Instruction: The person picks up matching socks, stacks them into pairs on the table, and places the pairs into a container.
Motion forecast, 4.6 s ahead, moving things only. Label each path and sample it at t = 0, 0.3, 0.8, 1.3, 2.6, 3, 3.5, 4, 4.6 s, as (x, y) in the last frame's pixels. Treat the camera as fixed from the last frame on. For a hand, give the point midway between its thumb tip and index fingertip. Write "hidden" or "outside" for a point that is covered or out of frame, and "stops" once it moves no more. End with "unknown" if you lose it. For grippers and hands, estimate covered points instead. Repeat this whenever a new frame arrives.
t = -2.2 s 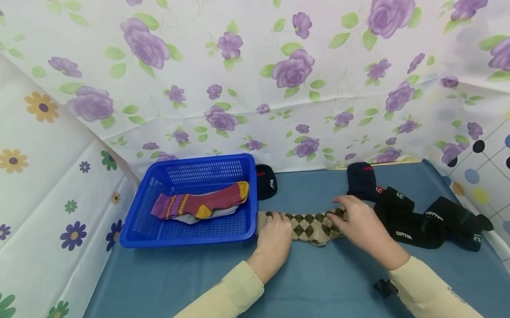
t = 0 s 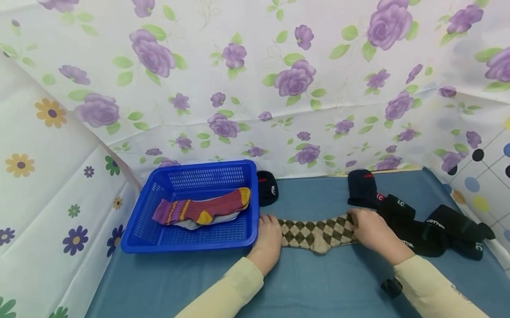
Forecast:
beige and brown argyle sock pair: (316, 234) (318, 238) (320, 242) (327, 239) (237, 184) (206, 189) (199, 203) (197, 206) (198, 208)
left hand: (271, 220) (270, 224) (270, 233) (279, 234) (178, 170) (150, 175) (156, 189) (157, 195) (164, 199)
right hand: (344, 217) (345, 223) (352, 231) (359, 223) (283, 179) (248, 182) (233, 193) (227, 193) (230, 201)

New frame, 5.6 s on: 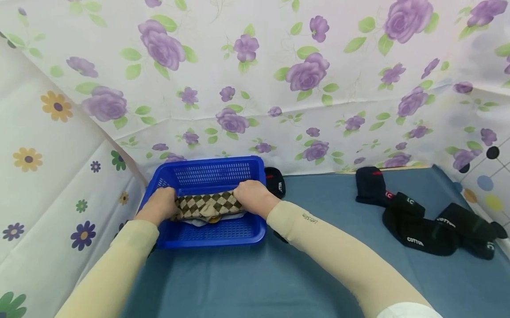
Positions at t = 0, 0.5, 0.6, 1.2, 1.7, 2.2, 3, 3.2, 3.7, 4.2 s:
navy sock with red stripe: (274, 182) (274, 182) (274, 182) (274, 182) (274, 182) (274, 182) (276, 182) (278, 188) (289, 206) (325, 233)
left hand: (178, 206) (179, 204) (183, 197) (242, 172) (294, 216) (290, 246) (284, 239) (285, 238) (290, 232) (300, 225)
right hand: (239, 199) (239, 196) (238, 193) (265, 168) (297, 192) (299, 219) (268, 199) (276, 203) (295, 206) (304, 215)

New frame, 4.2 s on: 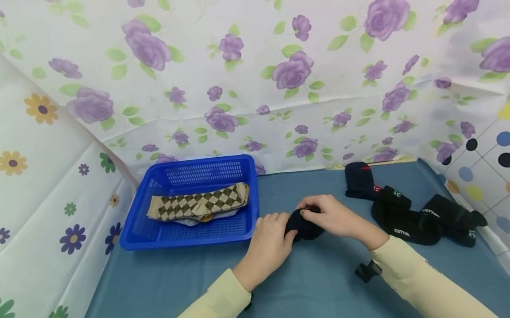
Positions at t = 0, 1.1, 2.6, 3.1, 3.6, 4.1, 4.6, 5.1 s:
navy sock with red stripe: (304, 224) (293, 205) (303, 227) (305, 228) (305, 227) (308, 227) (313, 231) (313, 231)
navy sock with red stripe: (360, 181) (360, 181) (360, 181) (360, 181) (360, 181) (360, 181) (356, 170) (355, 172)
left hand: (290, 221) (266, 200) (275, 240) (281, 234) (279, 231) (283, 226) (295, 206) (290, 213)
right hand: (293, 211) (309, 211) (323, 226) (326, 222) (326, 222) (326, 207) (338, 183) (338, 187)

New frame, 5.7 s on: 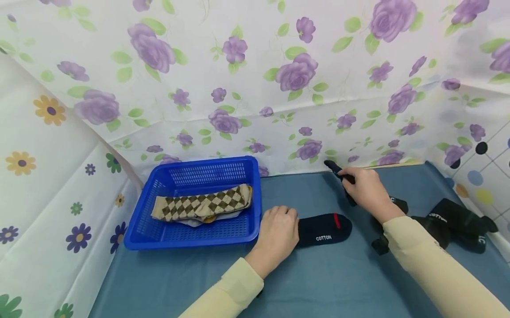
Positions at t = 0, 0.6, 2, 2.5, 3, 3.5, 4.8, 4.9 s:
navy sock with red stripe: (343, 178) (316, 194) (298, 210) (301, 217) (304, 216) (308, 206) (314, 212) (314, 216)
left hand: (293, 217) (299, 203) (295, 204) (299, 204) (286, 212) (279, 208) (290, 215) (289, 218)
right hand: (335, 177) (310, 190) (295, 202) (297, 199) (309, 218) (325, 203) (339, 215) (338, 217)

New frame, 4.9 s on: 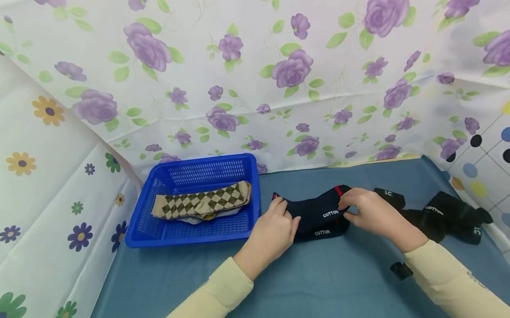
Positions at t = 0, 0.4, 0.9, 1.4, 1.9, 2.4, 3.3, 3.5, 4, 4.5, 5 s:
navy sock with red stripe: (311, 233) (311, 233) (311, 233) (311, 233) (311, 233) (311, 233) (311, 233) (311, 233) (311, 233) (317, 248) (321, 254)
navy sock with red stripe: (312, 211) (309, 217) (306, 222) (308, 224) (308, 225) (308, 223) (308, 226) (308, 225) (310, 227) (311, 231) (313, 235)
left hand: (288, 214) (281, 221) (282, 230) (281, 226) (277, 223) (273, 225) (273, 221) (273, 219) (275, 217) (277, 220) (282, 225)
right hand: (336, 212) (333, 219) (328, 231) (331, 225) (336, 209) (339, 210) (329, 218) (329, 220) (331, 222) (334, 226) (335, 225)

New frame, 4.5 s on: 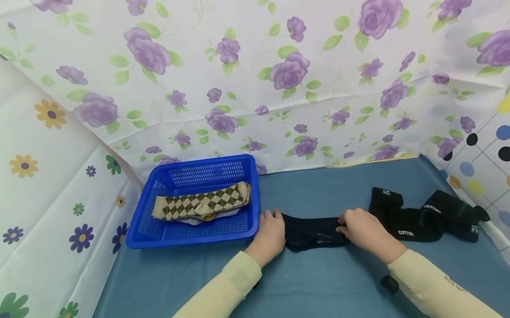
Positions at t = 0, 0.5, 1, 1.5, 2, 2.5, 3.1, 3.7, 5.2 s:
navy sock with red stripe: (310, 231) (312, 235) (315, 237) (303, 214) (271, 187) (229, 181) (202, 191) (201, 197) (203, 199)
left hand: (277, 220) (281, 225) (285, 234) (267, 213) (238, 191) (200, 188) (177, 192) (178, 201) unknown
right hand: (333, 225) (333, 224) (334, 219) (337, 209) (298, 188) (256, 180) (226, 188) (229, 195) (231, 195)

